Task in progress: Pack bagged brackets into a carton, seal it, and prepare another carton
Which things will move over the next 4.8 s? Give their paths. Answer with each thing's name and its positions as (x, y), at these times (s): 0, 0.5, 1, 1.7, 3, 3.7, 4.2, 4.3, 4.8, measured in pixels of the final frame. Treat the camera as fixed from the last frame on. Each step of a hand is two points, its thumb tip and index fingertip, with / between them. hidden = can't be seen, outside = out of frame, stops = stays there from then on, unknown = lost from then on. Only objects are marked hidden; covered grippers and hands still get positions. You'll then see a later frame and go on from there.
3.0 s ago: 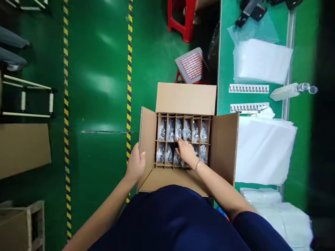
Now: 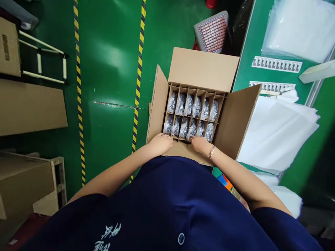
white foam sheet: (277, 136) (277, 136) (277, 136) (277, 136) (282, 144) (282, 145) (291, 153) (292, 152) (242, 136)
left hand: (171, 145)/(172, 144) (154, 143)/(162, 141) (155, 142)/(161, 140) (242, 158)/(240, 155) (252, 147)/(253, 148) (250, 146)/(249, 146) (277, 152)/(269, 140) (283, 152)/(274, 138) (233, 118)/(233, 110)
right hand: (192, 144)/(188, 142) (181, 141)/(176, 139) (168, 143)/(165, 142) (237, 147)/(240, 146) (253, 154)/(249, 153) (257, 155)/(252, 153) (265, 159)/(259, 154) (263, 159)/(257, 154) (292, 169)/(300, 161)

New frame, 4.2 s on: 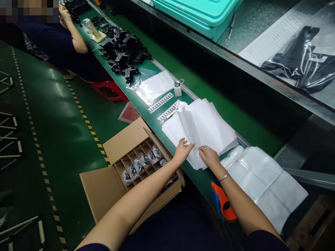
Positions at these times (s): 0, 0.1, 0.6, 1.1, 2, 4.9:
brown cardboard carton: (139, 173) (139, 173) (139, 173) (139, 173) (139, 173) (135, 182)
white foam sheet: (207, 131) (207, 131) (157, 161) (130, 181) (139, 177) (101, 216)
left hand: (192, 143)/(186, 139) (194, 140)/(187, 136) (126, 165)/(132, 156) (124, 179)/(125, 179) (119, 182)/(117, 180) (116, 243)/(125, 238)
right hand: (201, 151)/(197, 151) (199, 152)/(195, 152) (195, 151)/(198, 140) (136, 175)/(133, 163) (146, 183)/(139, 176) unknown

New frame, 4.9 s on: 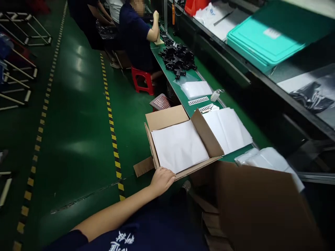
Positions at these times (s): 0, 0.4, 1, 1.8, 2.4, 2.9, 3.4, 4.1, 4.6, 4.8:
brown cardboard carton: (181, 145) (173, 146) (179, 142) (180, 139) (166, 144) (166, 149) (173, 148) (171, 144) (174, 149) (181, 151)
flat brown cardboard pad: hidden (214, 115) (177, 139) (178, 143) (169, 150) stops
left hand: (174, 176)/(176, 178) (158, 159)/(163, 158) (145, 159)/(146, 154) (157, 152)/(150, 143) (156, 153)/(150, 142) (149, 156)/(149, 152) (147, 163)/(148, 154) (150, 159)/(148, 149) (180, 156)/(172, 145) (181, 159)/(176, 148)

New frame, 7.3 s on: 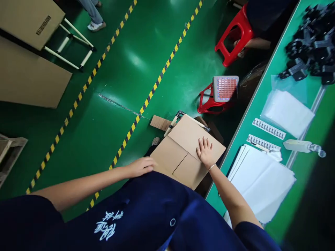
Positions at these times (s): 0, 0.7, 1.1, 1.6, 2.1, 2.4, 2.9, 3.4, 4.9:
brown cardboard carton: (183, 155) (187, 151) (184, 156) (180, 149) (175, 139) (178, 138) (179, 142) (179, 143) (185, 147)
left hand: (154, 165)/(159, 165) (172, 132)/(173, 127) (155, 162)/(156, 160) (154, 140)/(152, 143) (154, 111)/(157, 120) (160, 116)/(166, 118) (181, 129)/(184, 120) (159, 125)/(160, 124) (167, 132)/(172, 128)
right hand: (197, 148)/(198, 140) (217, 138)/(216, 143) (218, 139)/(217, 144) (215, 143)/(214, 153) (201, 139)/(208, 139) (197, 135)/(204, 131) (174, 143)/(186, 135) (175, 143)/(186, 134) (169, 143)/(168, 136)

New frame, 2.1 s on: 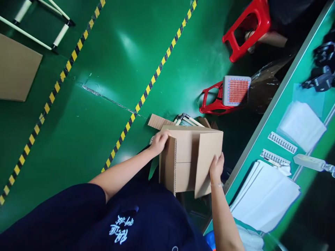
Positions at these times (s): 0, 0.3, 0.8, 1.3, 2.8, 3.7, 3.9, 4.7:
brown cardboard carton: (189, 160) (193, 160) (192, 161) (192, 163) (202, 172) (193, 164) (194, 162) (191, 164)
left hand: (168, 133)/(170, 140) (175, 137)/(178, 135) (195, 147)/(199, 135) (170, 143)/(169, 140) (186, 162)/(190, 153) unknown
right hand: (217, 158)/(222, 154) (211, 153)/(219, 147) (186, 161)/(198, 151) (187, 162)/(199, 150) (181, 163)/(178, 153) (188, 165)/(202, 156) (188, 164)/(201, 156) (212, 164)/(216, 158)

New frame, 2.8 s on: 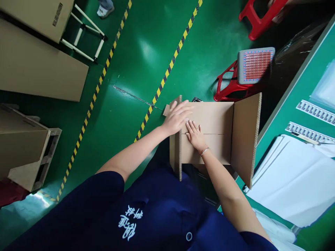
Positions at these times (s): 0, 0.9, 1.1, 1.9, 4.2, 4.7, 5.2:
brown cardboard carton: (208, 136) (198, 136) (199, 134) (196, 135) (200, 137) (189, 134) (195, 134)
right hand: (188, 132)/(186, 124) (195, 135)/(211, 128) (196, 135)/(210, 128) (221, 135)/(227, 132) unknown

